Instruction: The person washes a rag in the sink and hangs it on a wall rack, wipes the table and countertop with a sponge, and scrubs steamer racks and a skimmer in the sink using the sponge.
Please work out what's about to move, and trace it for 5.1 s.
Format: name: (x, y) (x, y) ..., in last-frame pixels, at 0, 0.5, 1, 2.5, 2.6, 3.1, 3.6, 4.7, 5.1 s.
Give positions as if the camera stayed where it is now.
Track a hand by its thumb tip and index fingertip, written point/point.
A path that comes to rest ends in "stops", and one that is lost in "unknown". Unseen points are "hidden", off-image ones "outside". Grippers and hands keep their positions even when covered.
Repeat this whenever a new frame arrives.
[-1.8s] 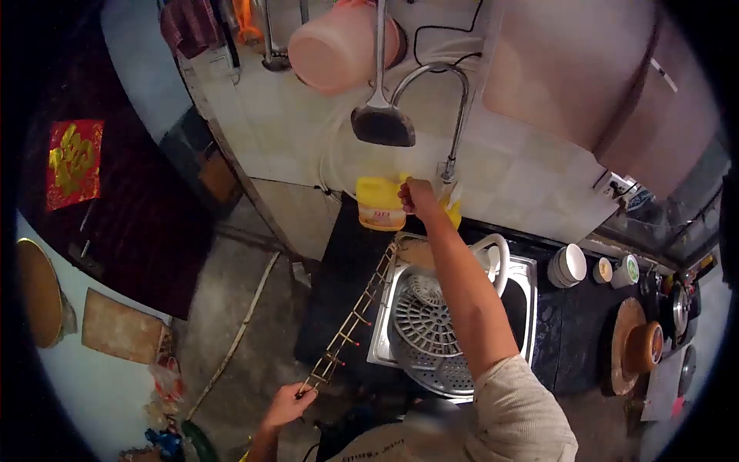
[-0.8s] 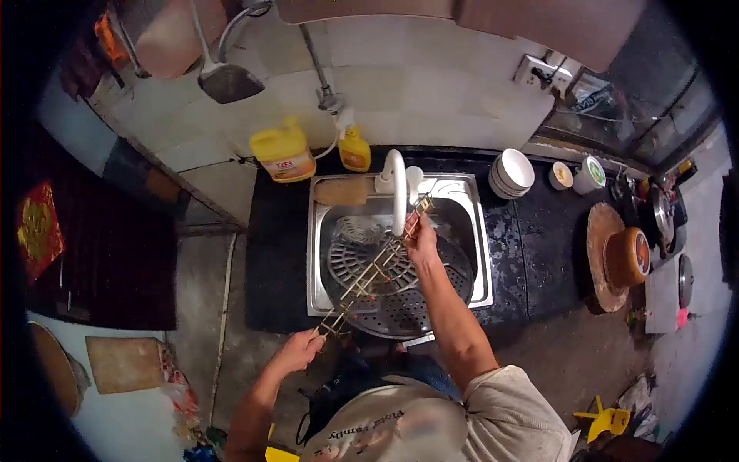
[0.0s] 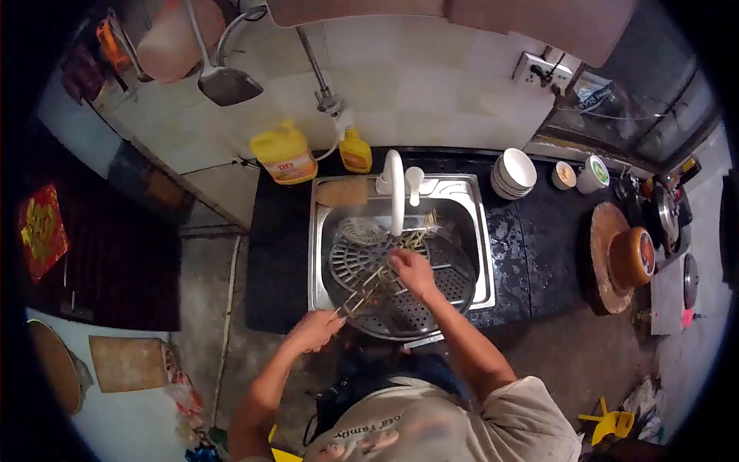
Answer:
long metal wire hook rack: (381, 273) (354, 287) (379, 272) (394, 252) (397, 247) (395, 251) (389, 250) (386, 256) (395, 263)
tan loofah sponge: (343, 192) (340, 195) (397, 249) (383, 245) (414, 234) (379, 250) (366, 256) (402, 263) (410, 266)
left hand: (342, 322)/(334, 329) (317, 327)/(310, 339) (346, 309)/(337, 320) (355, 261)/(351, 272) (363, 269)/(360, 271) (349, 246)/(362, 276) (341, 244)/(351, 265) (362, 245)/(369, 251) (378, 277)/(380, 275)
right hand: (399, 253)/(400, 248) (347, 199)/(351, 186) (408, 255)/(404, 241) (407, 259)/(399, 239) (426, 243)/(423, 231) (392, 262)/(390, 250) (387, 272)/(378, 254) (416, 253)/(408, 252) (415, 266)/(412, 264)

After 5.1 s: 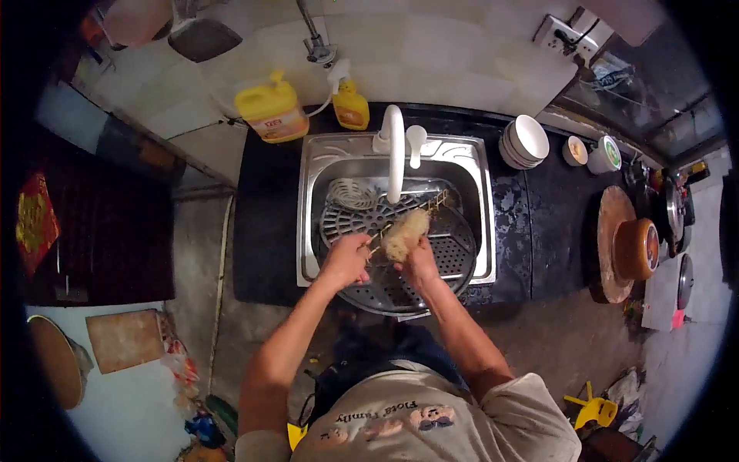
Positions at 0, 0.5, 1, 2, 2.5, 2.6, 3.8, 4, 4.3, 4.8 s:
long metal wire hook rack: (387, 234) (395, 240) (390, 212) (389, 211) (386, 207) (387, 207) (385, 203) (393, 196) stops
tan loofah sponge: (405, 234) (418, 216) (417, 172) (422, 196) (406, 206) (418, 203) (413, 189) (397, 195) (428, 184) (385, 190)
left hand: (368, 250)/(370, 247) (365, 255)/(370, 254) (356, 210)/(359, 209) (358, 233)/(369, 222) (338, 224)/(335, 205) (336, 227)/(330, 206) (317, 215)/(315, 194) (326, 206)/(330, 190) (325, 203)/(334, 197) (322, 201)/(330, 198)
right hand: (410, 237)/(407, 234) (421, 223)/(423, 216) (420, 168)/(413, 167) (422, 209)/(426, 204) (415, 216)/(413, 203) (425, 214)/(425, 202) (415, 208)/(417, 197) (391, 213)/(388, 192) (429, 202)/(429, 177) (397, 206)/(395, 188)

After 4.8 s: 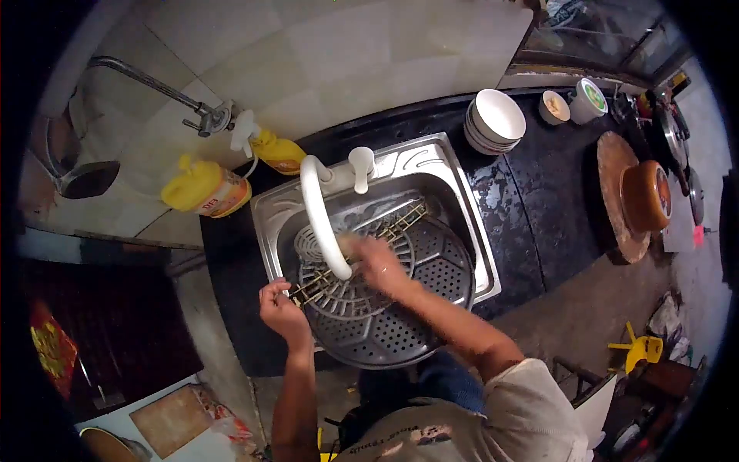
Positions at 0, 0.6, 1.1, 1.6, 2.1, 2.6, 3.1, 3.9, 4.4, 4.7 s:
long metal wire hook rack: (356, 254) (351, 254) (337, 262) (345, 272) (356, 275) (357, 274) (351, 273) (339, 292) stops
tan loofah sponge: (351, 246) (282, 289) (289, 278) (422, 239) (434, 233) (402, 232) (428, 213) (322, 289) (313, 302) (346, 277)
left hand: (281, 293)/(287, 288) (262, 287)/(267, 279) (237, 291)/(256, 272) (311, 313)/(303, 303) (296, 311)/(302, 307) (299, 311)/(300, 307) (296, 304)/(300, 303) (269, 299)/(295, 311) (275, 295)/(297, 308) (280, 299)/(302, 311)
right hand: (370, 259)/(361, 241) (309, 307)/(293, 285) (316, 300)/(303, 281) (428, 239)/(431, 223) (441, 231)/(446, 213) (414, 241)/(410, 233) (434, 222)/(429, 207) (330, 292)/(324, 289) (320, 298)/(314, 299) (348, 271)/(351, 272)

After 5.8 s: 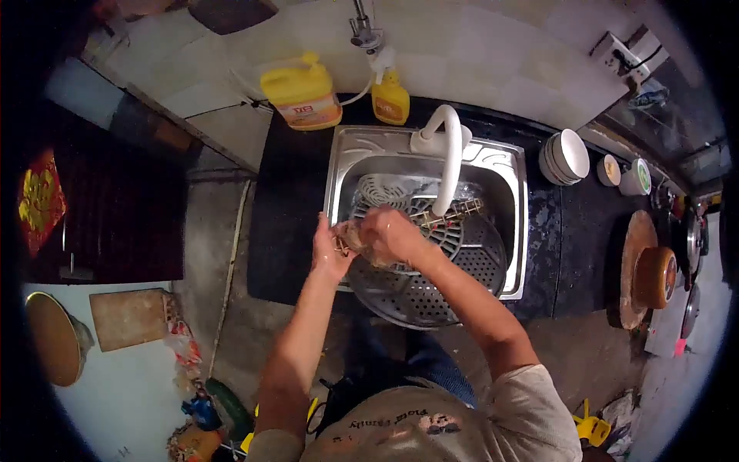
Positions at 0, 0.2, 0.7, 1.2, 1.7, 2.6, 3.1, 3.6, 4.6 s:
long metal wire hook rack: (406, 228) (409, 227) (416, 225) (419, 222) (417, 222) (426, 226) (407, 223) (399, 231) (401, 219)
tan loofah sponge: (359, 239) (352, 241) (366, 238) (402, 217) (424, 206) (458, 227) (439, 231) (459, 216) (486, 194)
left hand: (321, 212)/(354, 220) (323, 213)/(353, 218) (348, 208)/(364, 213) (374, 231)/(373, 227) (367, 234)/(373, 227) (366, 296)/(383, 286) (382, 238)/(396, 213) (394, 228)/(418, 205) (428, 208)/(434, 194)
right hand: (374, 240)/(368, 238) (361, 244)/(355, 241) (393, 241)/(389, 240) (416, 231)/(407, 220) (428, 218)/(430, 214) (460, 201)/(449, 207) (464, 208)/(450, 206) (487, 199)/(479, 196) (481, 199)/(492, 189)

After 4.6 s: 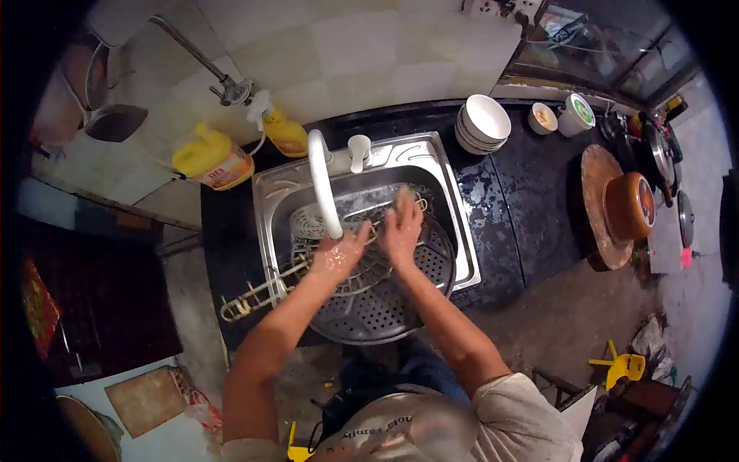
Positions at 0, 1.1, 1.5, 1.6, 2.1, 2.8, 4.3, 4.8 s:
long metal wire hook rack: (327, 256) (265, 259) (272, 241) (278, 238) (327, 241) (269, 279) (251, 288) (219, 293)
tan loofah sponge: (404, 204) (322, 227) (327, 253) (323, 248) (397, 244) (373, 254) (373, 246) (371, 221)
left hand: (348, 238)/(352, 222) (267, 270)/(276, 268) (257, 218)/(272, 219) (259, 212)/(273, 213) (316, 229)/(323, 225) (252, 275)/(260, 276) (255, 290)/(259, 288) (216, 294)/(217, 288)
right hand: (400, 211)/(410, 197) (321, 226)/(323, 219) (311, 249)/(315, 233) (304, 258)/(311, 231) (376, 246)/(373, 231) (370, 283)/(359, 261) (377, 230)/(379, 203) (392, 234)/(382, 207)

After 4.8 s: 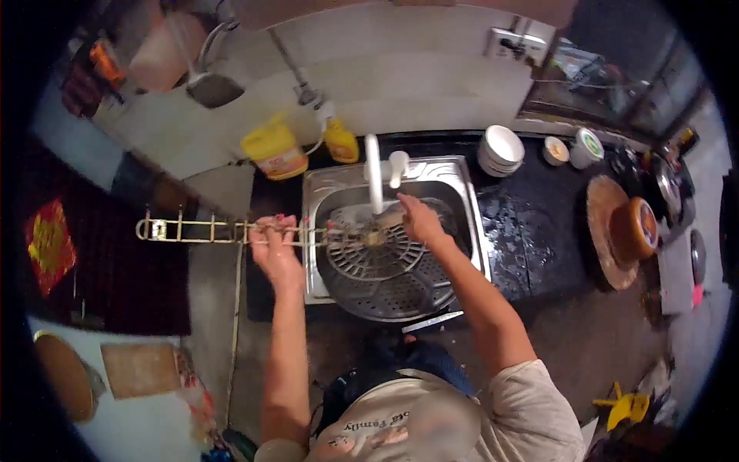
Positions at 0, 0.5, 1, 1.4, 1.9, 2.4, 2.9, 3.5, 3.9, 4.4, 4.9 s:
long metal wire hook rack: (268, 233) (325, 188) (586, 229) (587, 227) (589, 234) stops
tan loofah sponge: (389, 219) (393, 209) (393, 209) (393, 209) (393, 209) (393, 204) (406, 250) (372, 260) (367, 248) (331, 215) (278, 156)
round slotted metal skimmer: hidden hidden (348, 217) (348, 217) (348, 217) (341, 230) (340, 244) (349, 234) stops
left hand: (271, 225)/(272, 223) (367, 193)/(368, 185) (541, 231)/(536, 220) (460, 263)/(459, 264) (358, 244)/(353, 245) (350, 239)/(351, 239) (321, 252)/(326, 248) (367, 258)/(364, 260) (342, 268)/(336, 265) (245, 175)/(244, 152) (252, 145)/(254, 129)
right hand: (407, 220)/(400, 196) (430, 248)/(422, 229) (590, 255)/(587, 255) (587, 247)/(591, 240) (486, 232)/(483, 234) (392, 226)/(387, 204) (391, 250)/(393, 240) (370, 251)/(373, 247) (364, 247)/(371, 238) (321, 210)/(328, 201) (268, 150)/(273, 146)

